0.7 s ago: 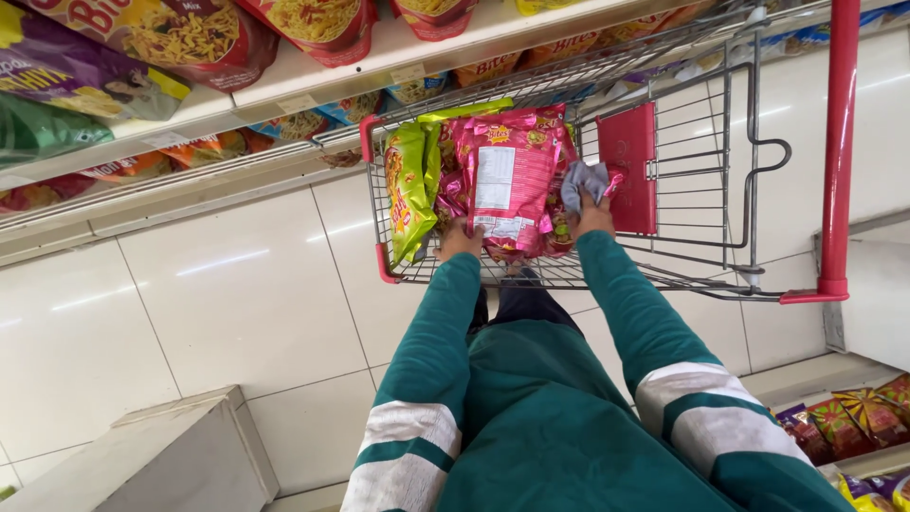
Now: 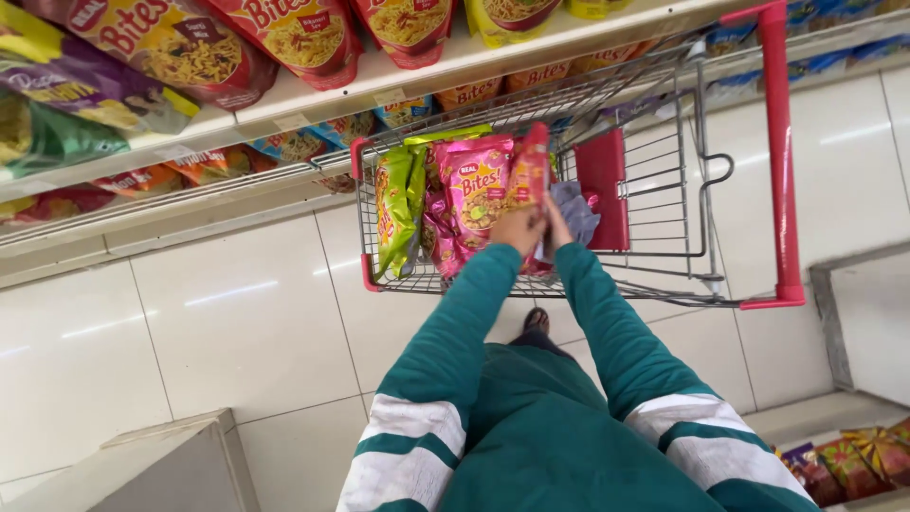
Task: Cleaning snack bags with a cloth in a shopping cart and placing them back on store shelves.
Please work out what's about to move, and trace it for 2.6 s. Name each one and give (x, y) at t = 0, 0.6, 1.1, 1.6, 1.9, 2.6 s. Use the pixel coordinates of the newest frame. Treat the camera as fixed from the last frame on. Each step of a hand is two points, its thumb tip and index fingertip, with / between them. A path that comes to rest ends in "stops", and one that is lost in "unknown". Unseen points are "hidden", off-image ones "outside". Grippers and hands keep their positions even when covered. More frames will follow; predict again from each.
pink Real Bites snack bag: (529, 185) (525, 118) outside outside outside outside
left hand: (546, 222)/(539, 216) (499, 133)/(467, 111) outside outside outside outside
right hand: (548, 194)/(533, 194) (553, 116)/(536, 111) outside outside outside outside

